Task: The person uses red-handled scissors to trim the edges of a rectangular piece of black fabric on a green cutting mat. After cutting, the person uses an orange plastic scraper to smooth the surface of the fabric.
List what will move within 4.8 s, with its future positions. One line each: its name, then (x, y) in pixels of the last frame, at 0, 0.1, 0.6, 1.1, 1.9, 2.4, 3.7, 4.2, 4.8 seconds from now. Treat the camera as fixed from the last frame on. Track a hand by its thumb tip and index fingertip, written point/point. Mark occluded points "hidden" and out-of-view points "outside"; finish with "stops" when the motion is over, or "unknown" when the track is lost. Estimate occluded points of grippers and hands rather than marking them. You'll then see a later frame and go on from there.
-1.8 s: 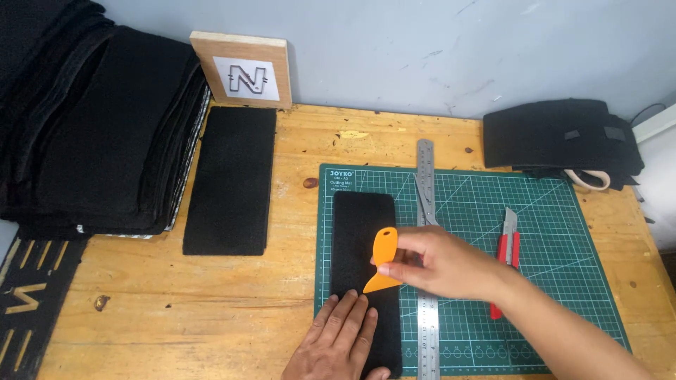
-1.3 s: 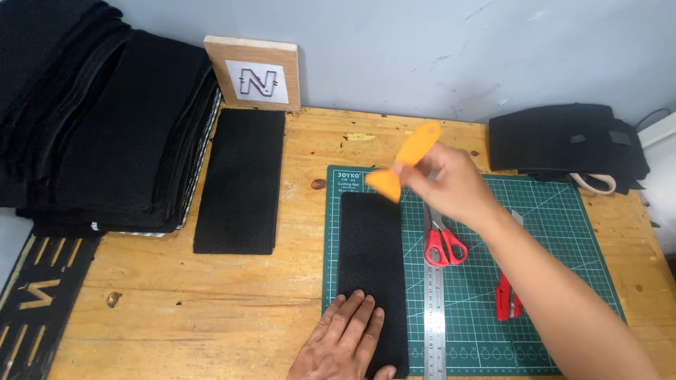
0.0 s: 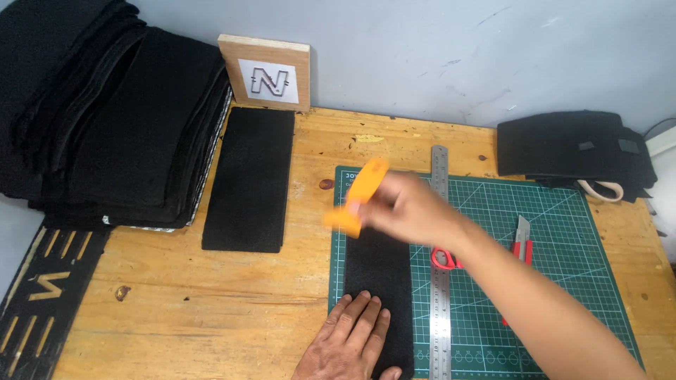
orange plastic scraper: (357, 197) (339, 251) (349, 176) (397, 155) (402, 165) (400, 157) (421, 126) (379, 142) (355, 134)
left hand: (403, 369)/(386, 311) (403, 369)/(386, 310) (403, 370)/(387, 312) (404, 369)/(386, 312) (376, 334)/(387, 312) stops
right hand: (353, 210)/(349, 200) (340, 262)/(335, 262) (347, 182)/(344, 186) (397, 162)/(394, 163) (400, 172)/(395, 164) (400, 157)/(398, 150) (429, 135)/(422, 117) (384, 156)/(373, 147) (376, 150)/(351, 137)

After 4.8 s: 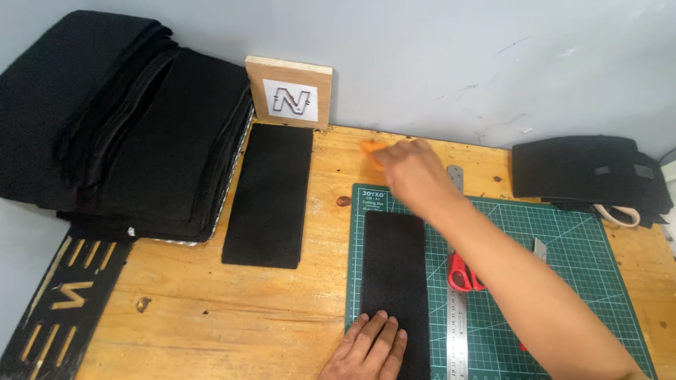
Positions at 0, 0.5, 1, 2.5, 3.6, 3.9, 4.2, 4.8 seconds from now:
orange plastic scraper: (374, 153) (346, 216) (331, 203) (335, 124) (379, 113) (359, 140) (348, 137) (379, 159)
left hand: (393, 351)/(404, 332) (392, 349)/(403, 332) (348, 335)/(331, 287) (316, 300)/(296, 259) stops
right hand: (394, 168)/(369, 156) (354, 227)/(346, 221) (344, 224)/(326, 206) (345, 112)/(343, 110) (388, 100)/(387, 104) (365, 128)/(361, 128) (349, 139)/(346, 132) (393, 170)/(383, 163)

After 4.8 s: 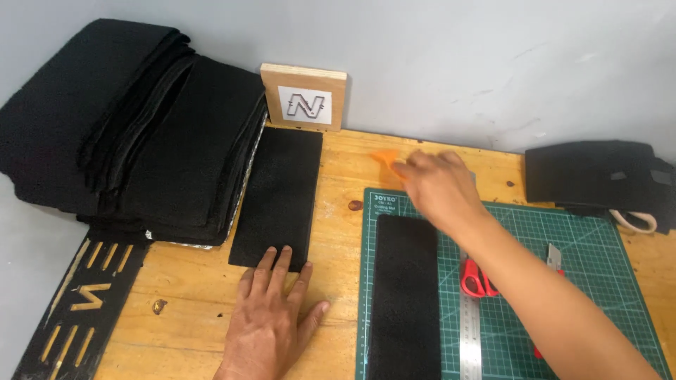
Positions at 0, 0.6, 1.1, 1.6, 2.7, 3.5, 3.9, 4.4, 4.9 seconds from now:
orange plastic scraper: (391, 163) (480, 176) (437, 196) (427, 161) (506, 182) (493, 173) (477, 158) (450, 176) (478, 177)
left hand: (328, 304)/(309, 262) (353, 345)/(338, 291) (389, 361)/(403, 349) (389, 356)/(400, 348) (392, 352)/(403, 345) (391, 351)/(405, 345) (391, 354)/(402, 345) (388, 358)/(403, 346) (385, 362)/(401, 348)
right hand: (405, 174)/(395, 167) (492, 191)/(482, 172) (447, 216)/(437, 201) (448, 177)/(430, 172) (522, 198)/(512, 183) (508, 185)/(499, 175) (494, 169)/(484, 157) (457, 182)/(453, 176) (487, 180)/(485, 178)

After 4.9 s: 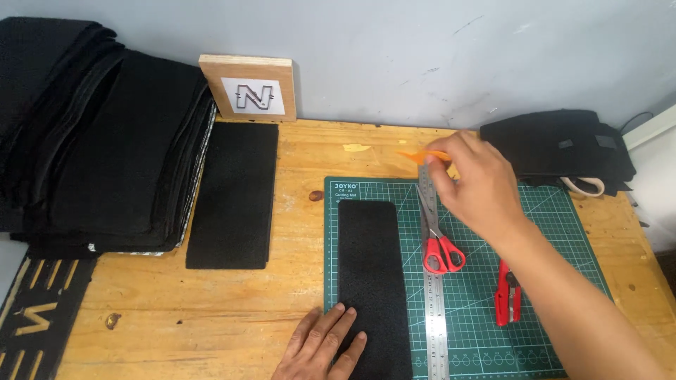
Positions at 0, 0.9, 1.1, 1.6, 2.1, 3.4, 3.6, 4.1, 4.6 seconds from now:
orange plastic scraper: (426, 156) (354, 171) (357, 198) (476, 207) (507, 228) (522, 225) stops
left hand: (350, 350)/(365, 334) (351, 346)/(363, 333) (350, 348)/(363, 333) (348, 346)/(366, 331) outside/(375, 338) (361, 254)/(340, 230) (356, 245)/(346, 227) (350, 245)/(346, 217) (343, 242)/(342, 224)
right hand: (434, 158)/(432, 156) (371, 176)/(369, 172) (385, 201)/(381, 199) (471, 235)/(461, 219) (454, 265)/(455, 239) (382, 287)/(389, 249) (381, 287)/(389, 249) (408, 255)/(419, 212) (410, 253)/(413, 242)

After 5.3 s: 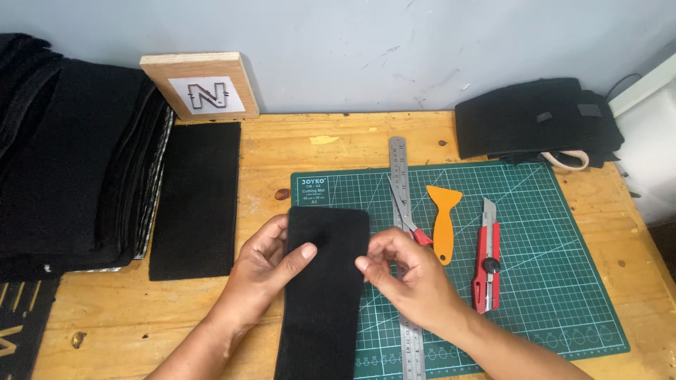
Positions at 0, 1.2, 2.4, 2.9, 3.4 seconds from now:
black fabric piece with rounded corners: (322, 300) (322, 312) (327, 319) stops
red-handled scissors: (409, 224) (405, 227) (419, 227) (405, 225) (372, 239)
left hand: (311, 251)/(312, 225) (319, 245)/(317, 230) (331, 241)/(327, 220) (346, 241)/(349, 224) (370, 262)/(376, 243)
right hand: (359, 265)/(367, 260) (394, 235)/(417, 235) (407, 229)/(426, 217) (397, 232)/(410, 228) (371, 249)/(381, 250)

